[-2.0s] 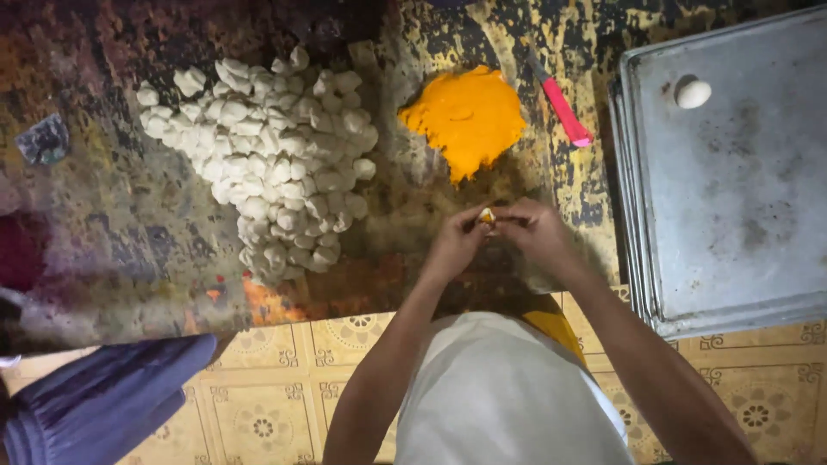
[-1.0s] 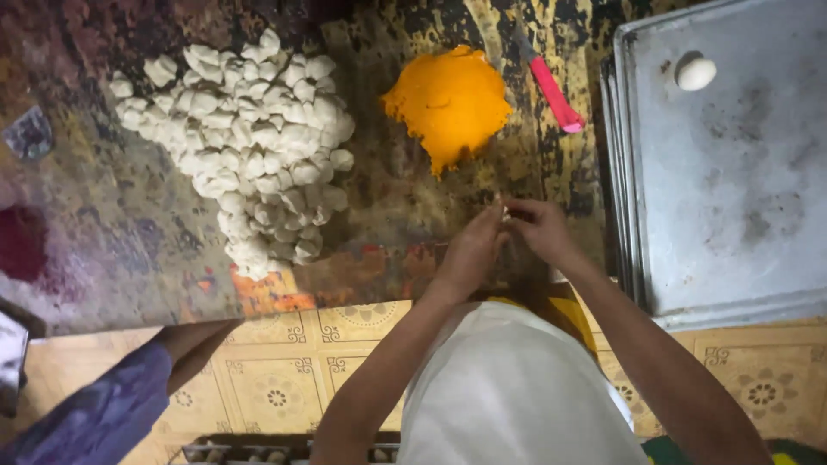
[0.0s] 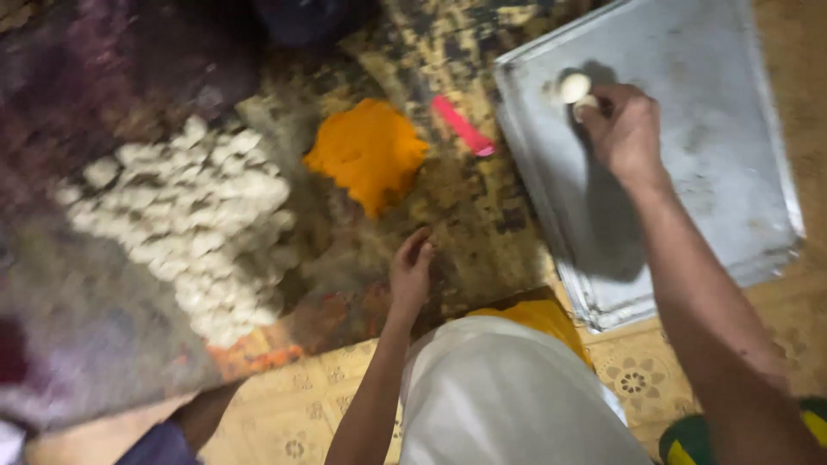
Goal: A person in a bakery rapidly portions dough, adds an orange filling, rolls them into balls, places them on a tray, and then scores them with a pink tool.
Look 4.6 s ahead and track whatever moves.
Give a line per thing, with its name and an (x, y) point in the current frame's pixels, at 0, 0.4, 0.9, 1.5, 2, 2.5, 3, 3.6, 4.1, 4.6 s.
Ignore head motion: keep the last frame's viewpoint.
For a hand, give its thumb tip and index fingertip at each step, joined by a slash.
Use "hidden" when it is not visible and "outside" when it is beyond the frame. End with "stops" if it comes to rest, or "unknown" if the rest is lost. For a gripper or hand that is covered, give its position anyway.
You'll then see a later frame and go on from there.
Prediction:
white dough ball: hidden hidden (400, 285) (389, 237) (393, 258) (414, 247) (436, 242) (436, 243) (598, 84) (595, 85)
pinch of orange filling: hidden hidden hidden (375, 236) (385, 263) (408, 250) hidden hidden hidden hidden
left hand: (428, 244)/(425, 230) (275, 234)/(275, 227) (394, 294)/(390, 277) (388, 250)/(383, 240) (396, 267)/(394, 246) (410, 257)/(409, 239) (433, 256)/(423, 231) (425, 241)/(413, 220) (479, 216)/(476, 194) (233, 191)/(230, 177)
right hand: (573, 115)/(586, 111) (503, 184)/(512, 182) (381, 211)/(383, 199) (373, 239)/(381, 230) (386, 278)/(383, 263) (415, 254)/(410, 245) (429, 243)/(429, 238) (440, 242)/(437, 223) (593, 89)/(599, 87) (544, 158)/(541, 161)

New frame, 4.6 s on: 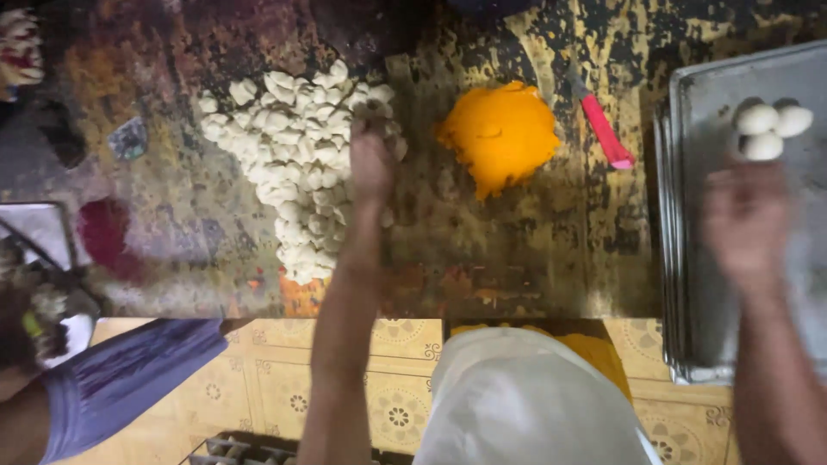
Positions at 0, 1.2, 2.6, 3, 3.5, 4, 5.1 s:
white dough ball: hidden (504, 212) (549, 246) (543, 237) (726, 183) (793, 140) (790, 143)
left hand: (377, 134)/(373, 121) (502, 220)/(497, 210) (553, 248)/(556, 233) (542, 243)/(540, 213) (624, 219)/(612, 197) (508, 198)/(507, 191) (509, 279)/(502, 272)
right hand: (724, 176)/(714, 180) (517, 239)/(507, 215) (555, 244)/(549, 240) (552, 237)/(554, 228) (725, 196)/(734, 186) (794, 132)/(807, 129) (527, 170)/(533, 169)

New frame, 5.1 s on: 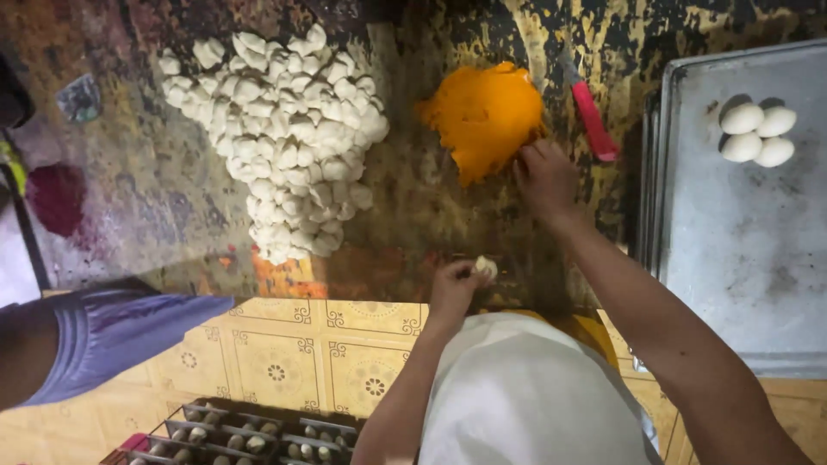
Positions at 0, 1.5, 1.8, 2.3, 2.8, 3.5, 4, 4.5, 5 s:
white dough ball: (485, 269) (519, 232) (524, 236) (531, 241) (660, 201) (802, 113) stops
white dough ball: hidden hidden hidden hidden hidden hidden hidden (486, 248) (496, 211)
left hand: (490, 273)/(483, 265) (529, 233)/(527, 223) (542, 241)/(543, 226) (543, 243)/(549, 236) (627, 226)/(621, 200) (373, 93)/(357, 73) (384, 161)/(367, 141) (497, 255)/(488, 243) (497, 211)/(494, 201)
right hand: (516, 163)/(522, 162) (537, 240)/(525, 219) (554, 231)/(555, 248) (549, 231)/(547, 232) (685, 205)/(681, 196) (709, 152)/(708, 143) (534, 159)/(538, 143) (525, 153)/(534, 153) (510, 228)/(502, 214)

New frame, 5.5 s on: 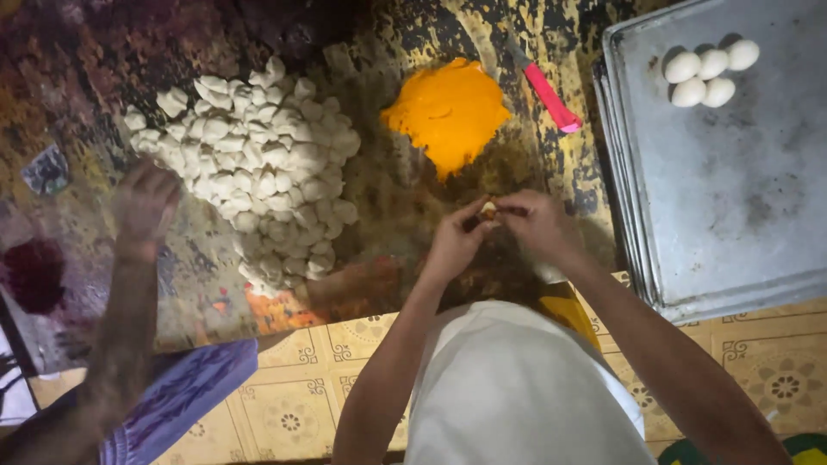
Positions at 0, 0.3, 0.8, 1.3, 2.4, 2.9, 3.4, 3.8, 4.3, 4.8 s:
white dough ball: (689, 93) (689, 93) (689, 93) (689, 93) (679, 91) (670, 94) stops
white dough ball: (712, 63) (712, 63) (712, 63) (712, 63) (721, 57) (689, 63) stops
white dough ball: (717, 92) (717, 92) (717, 92) (717, 92) (702, 88) stops
white dough ball: (488, 211) (502, 210) (515, 220) (510, 215) (744, 68) (731, 75) (718, 82) stops
white dough ball: hidden hidden hidden hidden hidden hidden hidden (409, 287) (430, 219) (439, 229)
pinch of orange filling: hidden hidden hidden hidden hidden hidden hidden hidden (434, 206) (439, 230)
left hand: (488, 221)/(487, 200) (509, 215)/(506, 197) (523, 213)/(524, 202) (515, 211)/(505, 185) (729, 91)/(726, 44) (498, 188)/(499, 161) (282, 184)/(272, 178) (415, 287)/(410, 273) (429, 224)/(428, 220) (444, 237)/(441, 222)
right hand: (497, 226)/(491, 210) (519, 211)/(509, 207) (524, 211)/(525, 214) (525, 204)/(527, 198) (780, 57)/(772, 29) (598, 149)/(598, 145) (426, 212)/(423, 198) (415, 195)/(423, 187) (450, 225)/(445, 210) (442, 241)/(442, 227)

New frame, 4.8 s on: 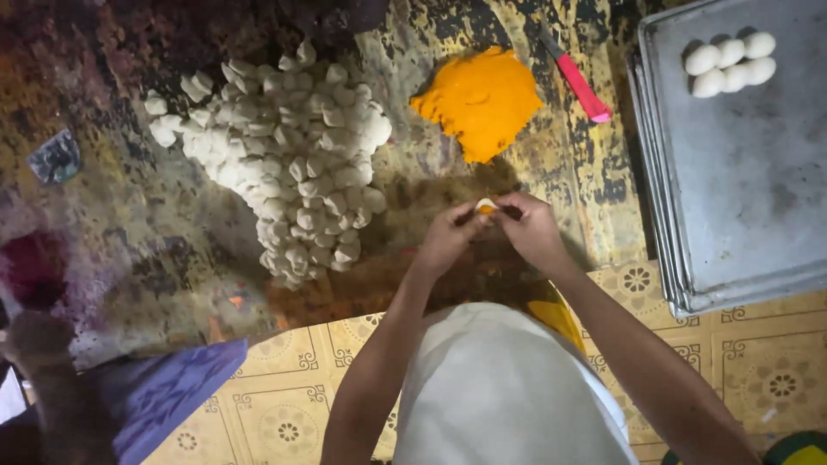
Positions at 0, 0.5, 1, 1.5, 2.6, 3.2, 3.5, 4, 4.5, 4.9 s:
white dough ball: (486, 209) (499, 204) (517, 219) (511, 210) hidden hidden hidden hidden (792, 45) (792, 45)
white dough ball: hidden hidden hidden hidden hidden (437, 225) (473, 251) (477, 188) (484, 208) (500, 200)
pinch of orange filling: hidden hidden hidden hidden hidden hidden hidden (485, 180) (485, 204) hidden
left hand: (491, 218)/(485, 203) (501, 211)/(500, 199) (524, 212)/(528, 198) (515, 208)/(509, 176) (410, 192)/(406, 188) (436, 229)/(429, 218) (478, 250)/(473, 240) (487, 189)/(478, 187) (487, 207)/(481, 197) (501, 206)/(494, 193)
right hand: (490, 221)/(491, 207) (512, 210)/(504, 203) (529, 206)/(528, 208) (524, 203)/(522, 194) (692, 109)/(694, 106) (482, 167)/(485, 157) (477, 160)/(485, 158) (491, 197)/(491, 189) (495, 213)/(490, 199) (509, 206)/(501, 197)

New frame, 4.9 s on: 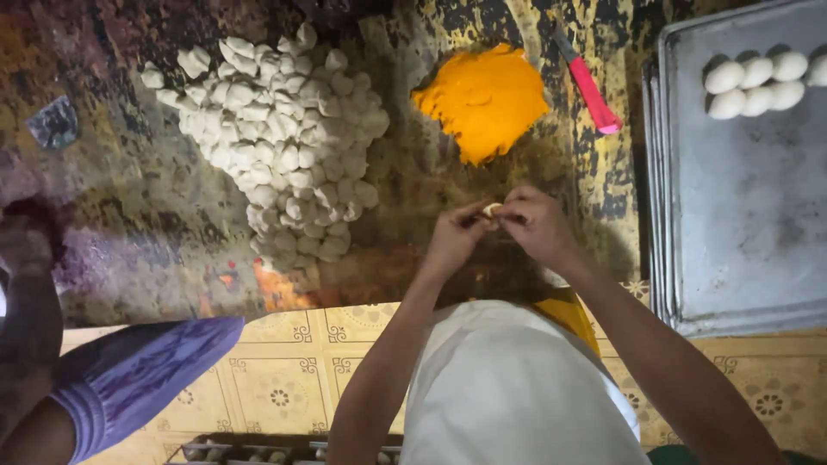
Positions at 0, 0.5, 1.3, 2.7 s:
white dough ball: (492, 211) (518, 226) (553, 217) outside
metal baking tray: (759, 165) (759, 165) (759, 165) outside
left hand: (493, 218)/(487, 203) (523, 221)/(524, 206) (540, 211)/(531, 199) (753, 221)/(689, 174)
right hand: (499, 220)/(492, 210) (524, 217)/(522, 213) (577, 214)/(577, 194) unknown

